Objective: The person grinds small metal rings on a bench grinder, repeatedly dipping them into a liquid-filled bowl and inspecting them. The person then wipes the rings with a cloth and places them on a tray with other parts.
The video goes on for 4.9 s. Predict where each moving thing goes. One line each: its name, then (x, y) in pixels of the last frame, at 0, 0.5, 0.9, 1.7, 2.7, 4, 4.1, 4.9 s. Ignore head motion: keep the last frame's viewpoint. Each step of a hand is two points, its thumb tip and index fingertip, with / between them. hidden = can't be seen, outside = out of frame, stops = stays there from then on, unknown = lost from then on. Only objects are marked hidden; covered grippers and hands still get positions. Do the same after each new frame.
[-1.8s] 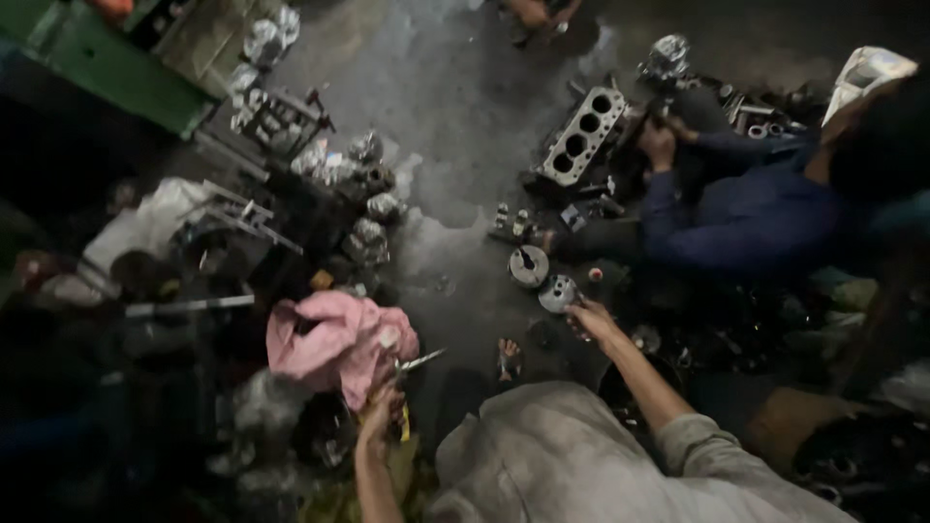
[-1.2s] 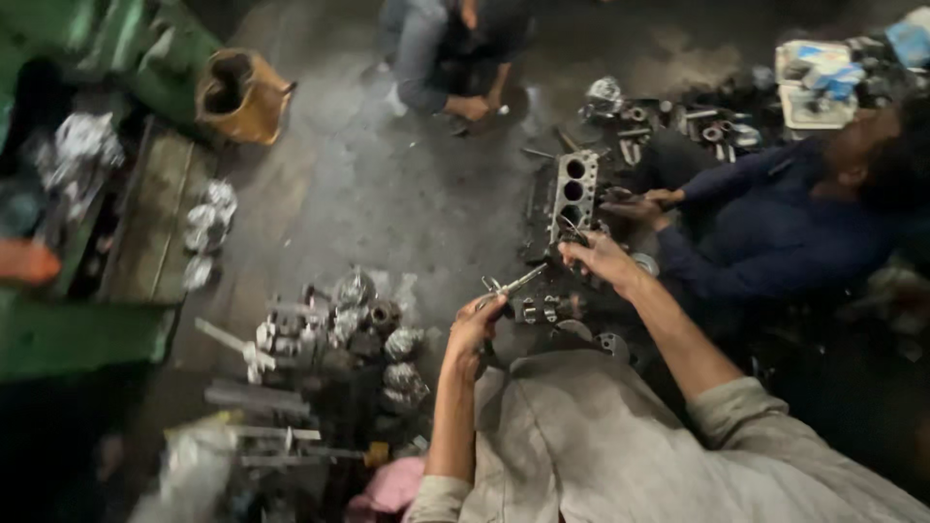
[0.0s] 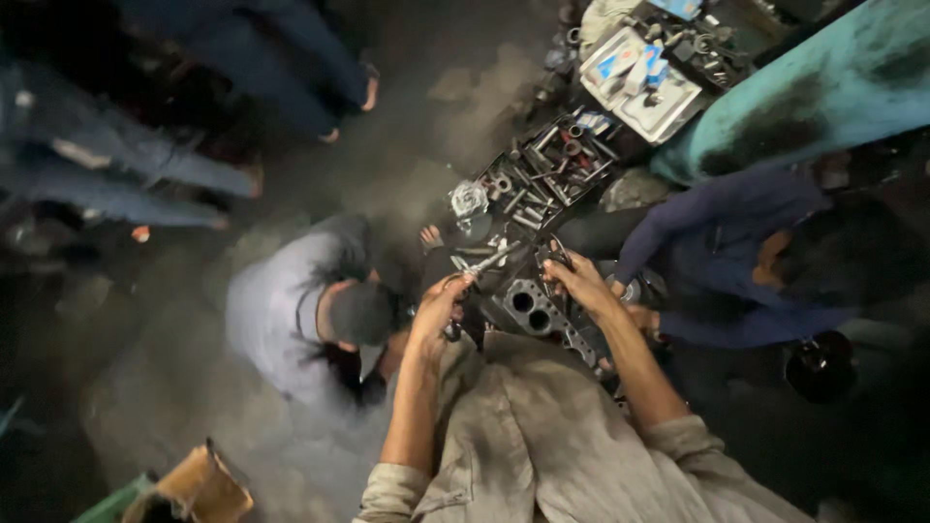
metal shaft with flange: (482, 264) (362, 92) (380, 14) outside (589, 5) (583, 26) (585, 26) (584, 33)
round metal disc part: (555, 260) (549, 112) (591, 85) (621, 5) (648, 102) (623, 130) (622, 127) (647, 94)
left hand: (465, 278)/(471, 278) (350, 127)/(359, 131) (359, 39)/(363, 48) outside (566, 21)/(557, 33) (557, 40)/(552, 50) (559, 40)/(554, 50) (558, 54)/(551, 63)
right hand: (546, 262)/(543, 264) (549, 115)/(547, 128) (585, 89)/(578, 101) (606, 23)/(602, 31) (621, 132)/(619, 136) (601, 150)/(596, 165) (595, 148)/(588, 162) (609, 131)/(618, 131)

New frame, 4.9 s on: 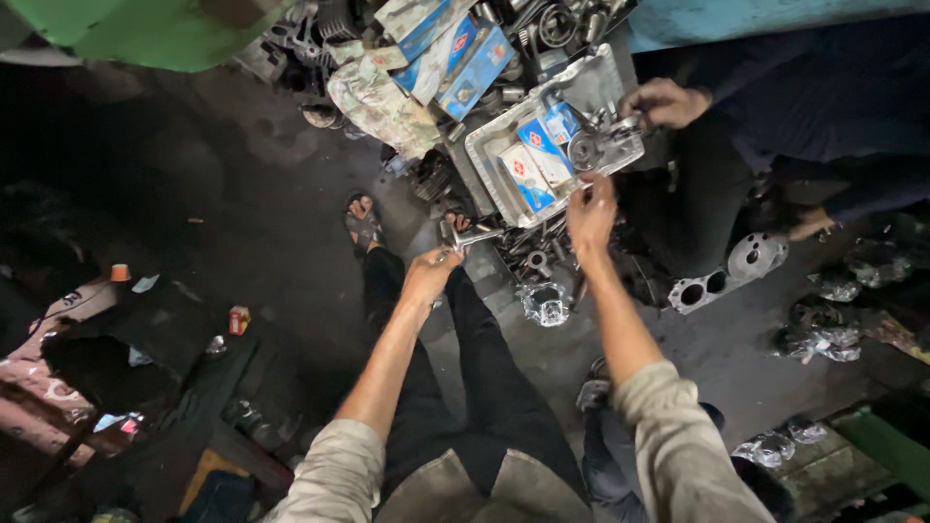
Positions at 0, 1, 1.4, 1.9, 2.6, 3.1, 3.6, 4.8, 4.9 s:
metal shaft with flange: (468, 238) (611, 186) (605, 135) (595, 114) (595, 114) (595, 114) (595, 114) hidden hidden
shiny metal bearing ring: hidden (482, 257) (473, 257) (512, 232) (574, 192) (600, 152) (604, 143) hidden hidden
left hand: (460, 251)/(462, 254) (499, 251)/(499, 247) (488, 250)/(488, 245) (491, 218)/(493, 215) (585, 207)/(597, 168) (505, 262)/(509, 240) (458, 257)/(460, 246) outside outside
right hand: (579, 187)/(583, 174) (618, 184)/(611, 179) (611, 138)/(614, 122) (611, 125)/(623, 106) (604, 188)/(578, 181) (599, 143)/(612, 133) (514, 255)/(506, 253) outside outside

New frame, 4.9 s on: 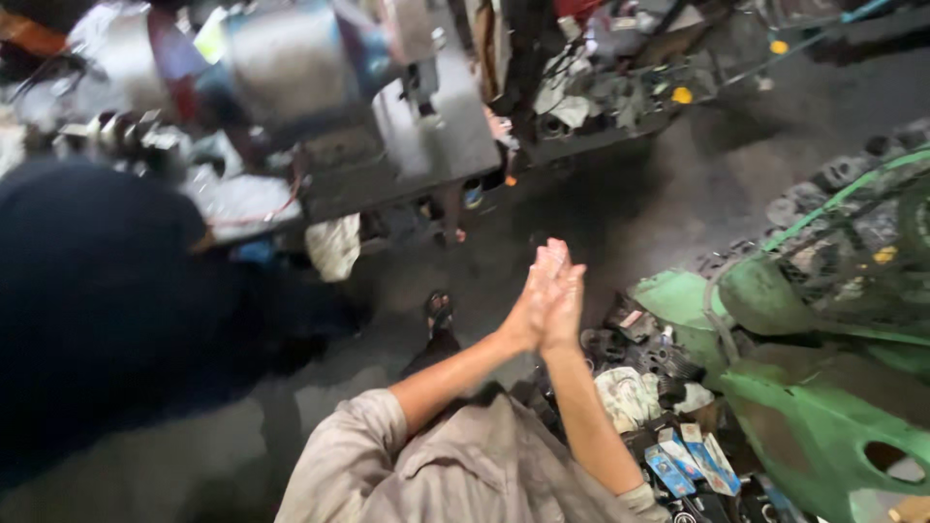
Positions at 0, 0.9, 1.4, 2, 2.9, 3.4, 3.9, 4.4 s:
grey wiping cloth: hidden (597, 106) (597, 106) (595, 120) (646, 156) (672, 203) (647, 240) (639, 256)
left hand: (582, 301)/(588, 264) (584, 117)/(634, 126) (629, 123)/(627, 136) (658, 74)/(648, 76) (718, 74)/(721, 84) (747, 122)/(747, 133) (735, 187)/(728, 196) (713, 233)/(715, 237)
right hand: (557, 286)/(537, 252) (575, 193)/(590, 162) (679, 170)/(675, 166) (695, 155)/(682, 166) (752, 117)/(760, 117) (744, 162)/(774, 157) (734, 208)/(728, 210) (717, 227)/(726, 229)

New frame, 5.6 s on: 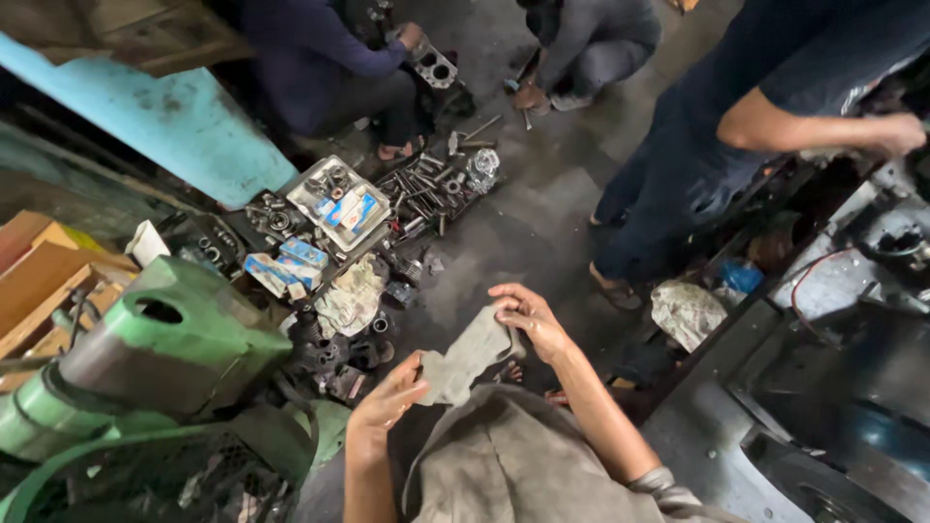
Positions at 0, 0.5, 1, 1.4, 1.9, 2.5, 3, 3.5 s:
grey wiping cloth: (468, 356) (470, 259) (487, 196) (507, 150) (485, 63) (529, 86) (561, 124) (530, 135)
left hand: (426, 383)/(429, 355) (488, 230)/(497, 219) (484, 190)/(492, 190) (540, 128)/(540, 127) (504, 34)/(500, 51) (534, 102)/(542, 103) (559, 147)/(567, 135) (535, 162)/(532, 169)
right hand: (499, 319)/(493, 295) (511, 227)/(510, 218) (510, 94)/(515, 84) (514, 66)/(518, 52) (583, 43)/(557, 34) (538, 84)/(530, 54) (579, 95)/(561, 96) (539, 137)/(536, 153)

